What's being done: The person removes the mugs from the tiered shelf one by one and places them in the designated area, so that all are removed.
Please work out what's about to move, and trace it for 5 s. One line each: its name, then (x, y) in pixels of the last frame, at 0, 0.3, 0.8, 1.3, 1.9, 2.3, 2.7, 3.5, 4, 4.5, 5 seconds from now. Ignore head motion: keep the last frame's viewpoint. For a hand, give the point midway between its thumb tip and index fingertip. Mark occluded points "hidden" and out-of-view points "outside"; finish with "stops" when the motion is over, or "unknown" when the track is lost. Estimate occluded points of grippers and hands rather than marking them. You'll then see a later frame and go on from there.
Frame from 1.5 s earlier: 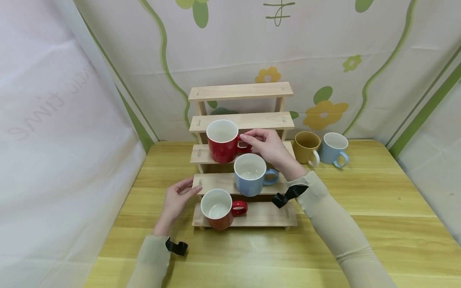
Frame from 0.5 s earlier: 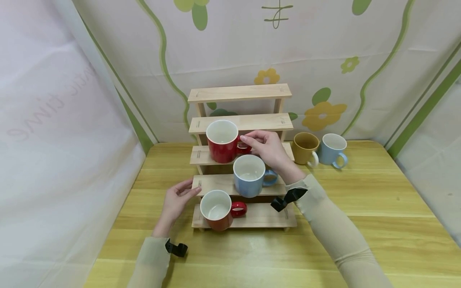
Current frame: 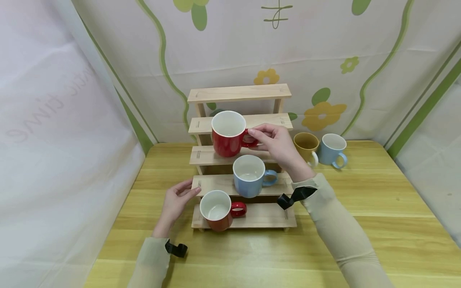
red mug with white interior: (229, 133) (234, 130) (247, 126) (259, 125) (280, 124) (296, 122) (317, 122) (349, 127) (362, 135) (371, 143) (373, 147)
right hand: (248, 132) (253, 129) (266, 125) (280, 125) (304, 126) (322, 126) (343, 126) (377, 133) (388, 141) (393, 148) (394, 154)

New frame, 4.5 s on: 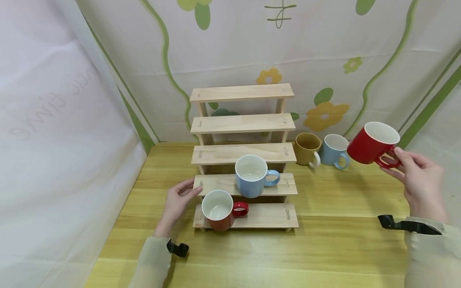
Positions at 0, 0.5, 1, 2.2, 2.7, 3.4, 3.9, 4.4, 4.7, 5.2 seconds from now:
red mug with white interior: (374, 143) (378, 148) (375, 151) (366, 150) stops
right hand: (397, 149) (397, 155) (393, 157) (378, 157) (375, 160) (375, 160) (376, 161) (384, 160) (388, 156) (385, 143)

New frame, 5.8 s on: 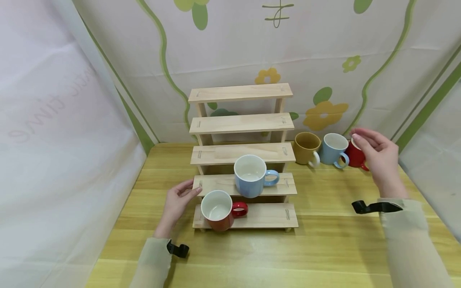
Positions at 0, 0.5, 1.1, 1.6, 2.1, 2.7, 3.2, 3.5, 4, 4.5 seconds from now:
right hand: (359, 133) (334, 138) (314, 145) (302, 154) (290, 164) (276, 174) (268, 176) (269, 175) (271, 176) (277, 174)

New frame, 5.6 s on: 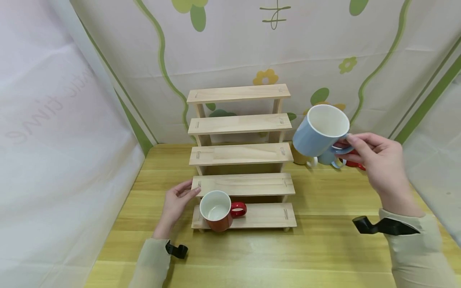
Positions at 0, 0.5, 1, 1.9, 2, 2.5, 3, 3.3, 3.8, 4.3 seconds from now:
light blue mug: (321, 130) (332, 133) (319, 155) (309, 174) stops
right hand: (348, 140) (358, 141) (338, 164) (323, 183) (323, 183) (321, 184) (319, 186) (328, 176) (337, 152) (295, 163)

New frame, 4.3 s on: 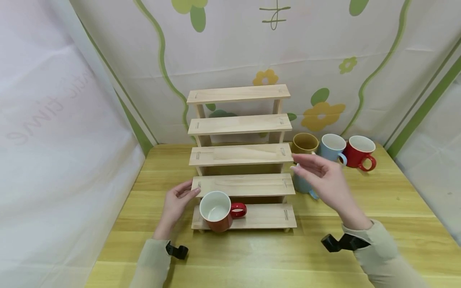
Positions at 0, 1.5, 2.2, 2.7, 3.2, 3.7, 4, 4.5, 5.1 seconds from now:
red mug with white interior: (217, 211) (217, 211) (217, 211) (217, 211) (218, 211) (219, 210) (221, 210) (233, 203) (263, 183)
right hand: (295, 163) (236, 211) (234, 211) (236, 213) (237, 215) (239, 215) (242, 215) (256, 207) (289, 189)

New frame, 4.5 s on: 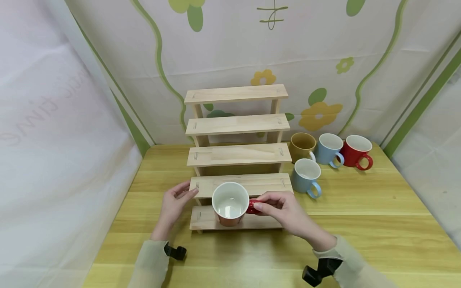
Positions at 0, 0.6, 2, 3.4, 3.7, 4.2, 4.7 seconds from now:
red mug with white interior: (231, 203) (262, 183) (335, 147) (338, 162) (334, 168) stops
right hand: (255, 207) (287, 188) (361, 160) (357, 170) (352, 176) (348, 179) (347, 180)

